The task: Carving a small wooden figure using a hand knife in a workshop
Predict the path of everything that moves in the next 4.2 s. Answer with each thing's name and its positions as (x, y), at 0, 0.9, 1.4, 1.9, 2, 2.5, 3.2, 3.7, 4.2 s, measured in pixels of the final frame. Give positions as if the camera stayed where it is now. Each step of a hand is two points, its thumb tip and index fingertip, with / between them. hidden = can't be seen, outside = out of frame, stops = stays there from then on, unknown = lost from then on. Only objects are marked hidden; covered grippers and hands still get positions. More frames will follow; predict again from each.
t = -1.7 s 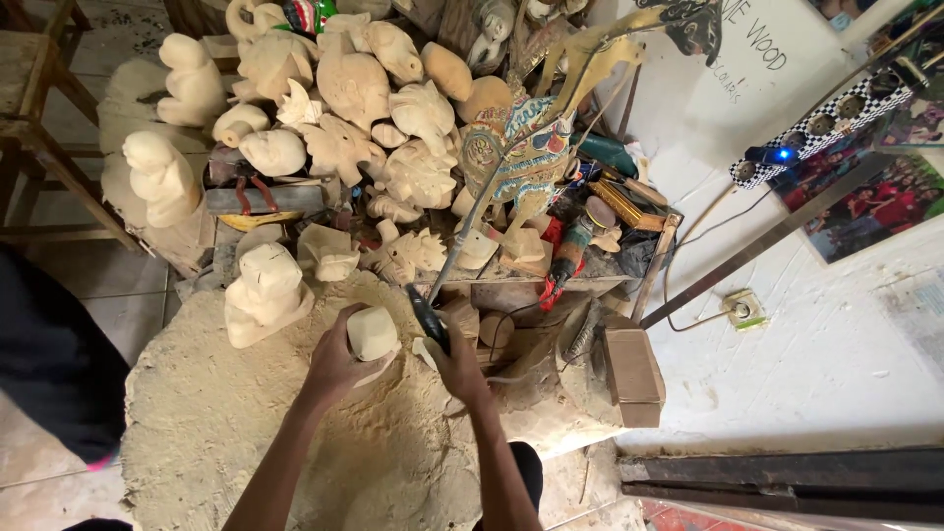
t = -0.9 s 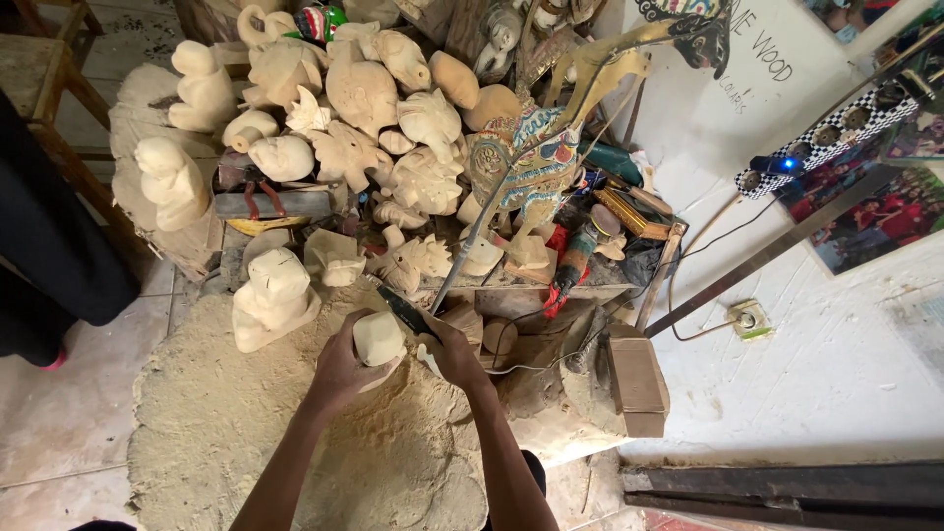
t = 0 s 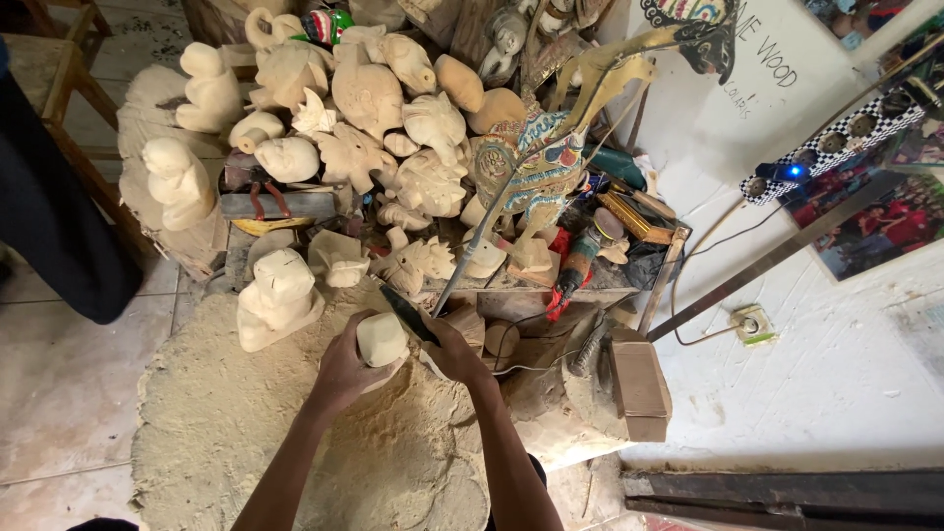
pale rough-carved wooden figure: (382, 347) (382, 347) (378, 357) (367, 378) (366, 378) (387, 379) (383, 377) (388, 369) (386, 366)
small piece of sandpaper: (428, 358) (436, 355) (447, 362) (381, 355) (380, 355) (381, 333) hidden hidden hidden
left hand: (403, 362)/(377, 309) (404, 366)/(377, 311) (403, 354)/(362, 307) (364, 356)/(322, 366) (358, 360)/(321, 352) (376, 364)/(371, 315) (387, 325)/(384, 331) (393, 366)/(397, 336) (370, 357)/(387, 335)
right hand: (420, 342)/(416, 315) (422, 355)/(430, 343) (443, 363)/(444, 361) (385, 372)/(391, 371) (385, 377)/(387, 362) (366, 415)/(401, 355) (375, 406)/(402, 355) (378, 401)/(402, 344) (379, 395)/(412, 342)

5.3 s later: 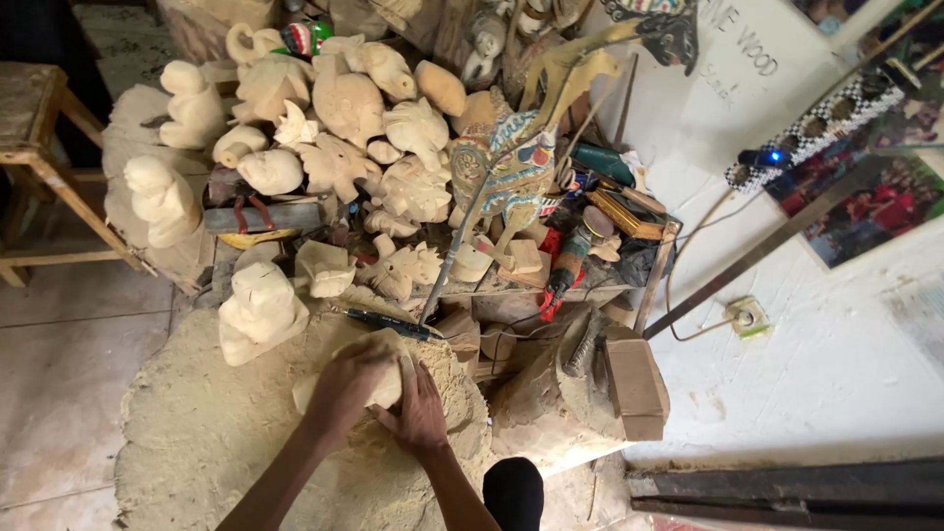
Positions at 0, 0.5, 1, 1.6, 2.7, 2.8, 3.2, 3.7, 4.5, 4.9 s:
left hand: (374, 363)/(395, 350) (368, 382)/(391, 367) (359, 390)/(391, 380) (364, 356)/(372, 354) (364, 349)/(381, 342) (372, 355)/(384, 352) (354, 349)/(378, 347) (351, 352)/(379, 350) (365, 347)/(371, 351) (359, 353)/(385, 354)

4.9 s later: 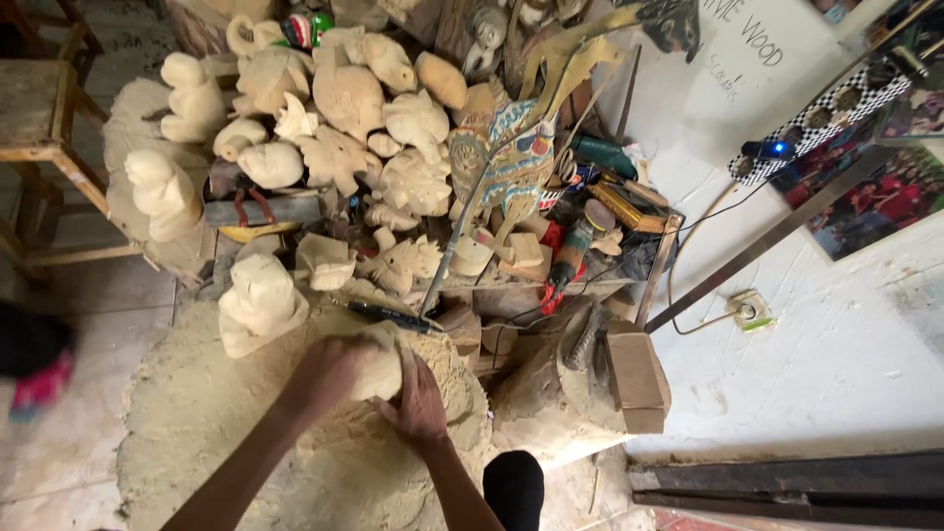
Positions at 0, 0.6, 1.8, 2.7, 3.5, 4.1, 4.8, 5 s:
left hand: (358, 345)/(385, 346) (357, 347)/(380, 348) (354, 351)/(361, 354) (370, 342)/(384, 349) (366, 338)/(377, 333) (371, 360)/(389, 337) (368, 355)/(383, 351) (368, 358)/(382, 343)

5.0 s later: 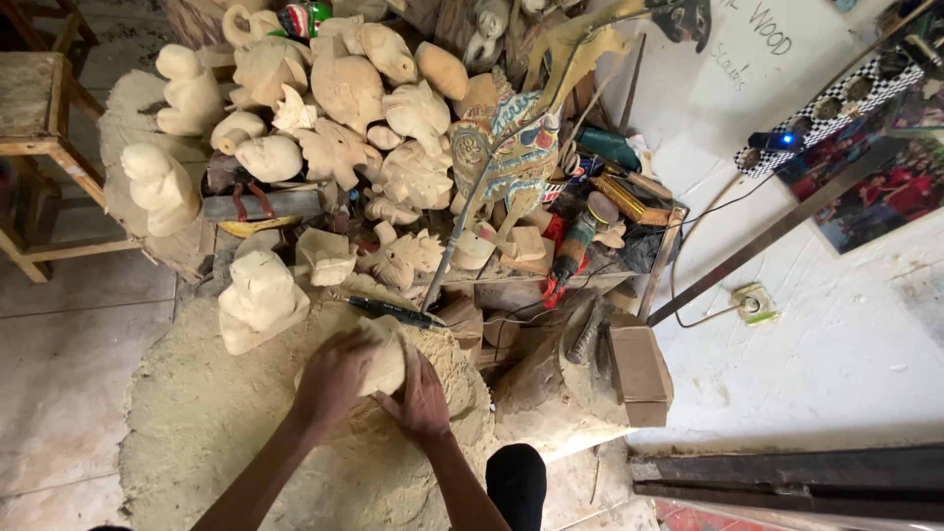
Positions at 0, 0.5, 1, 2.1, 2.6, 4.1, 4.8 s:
left hand: (370, 355)/(383, 340) (364, 336)/(373, 345) (363, 347)/(381, 333) (371, 369)/(399, 339) (366, 361)/(397, 342) (366, 356)/(393, 337) (367, 368)/(400, 343)

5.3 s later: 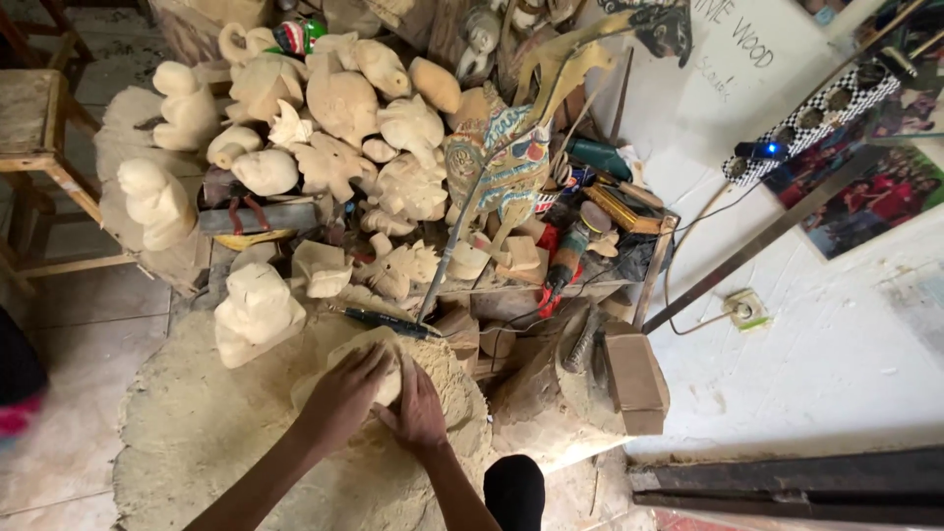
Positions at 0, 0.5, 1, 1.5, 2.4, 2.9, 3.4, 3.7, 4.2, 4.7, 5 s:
left hand: (366, 386)/(392, 353) (375, 379)/(391, 356) (358, 360)/(375, 336) (360, 351)/(369, 335) (364, 369)/(392, 357) (366, 372)/(380, 357) (355, 355)/(368, 349) (365, 375)/(391, 356) (364, 360)/(374, 341) (363, 356)/(371, 345) (363, 355)/(369, 333)

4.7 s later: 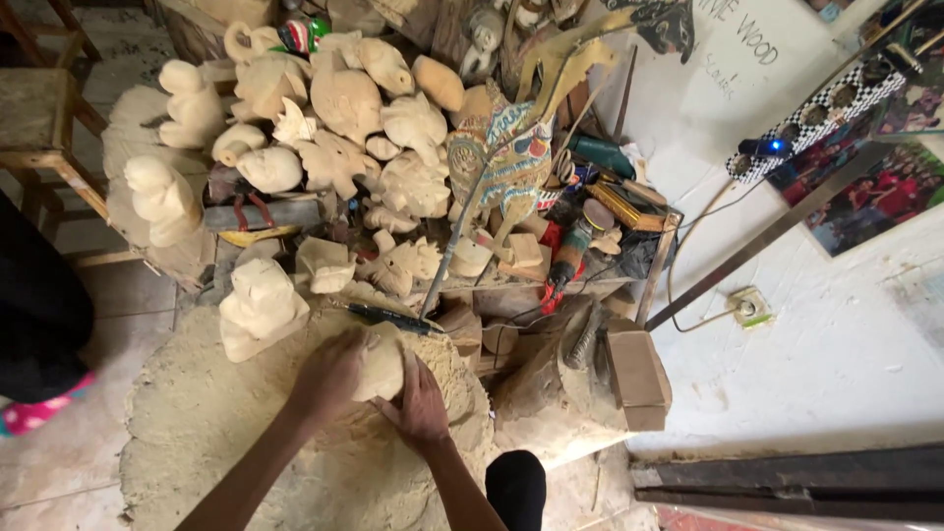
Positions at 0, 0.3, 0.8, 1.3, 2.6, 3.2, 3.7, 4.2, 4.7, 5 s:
left hand: (365, 350)/(373, 340) (365, 350)/(371, 328) (359, 357)/(373, 335) (364, 377)/(391, 355) (369, 374)/(375, 336) (368, 341)/(368, 359) (369, 347)/(384, 341) (362, 342)/(370, 332) (364, 346)/(376, 327) (370, 348)/(383, 333)

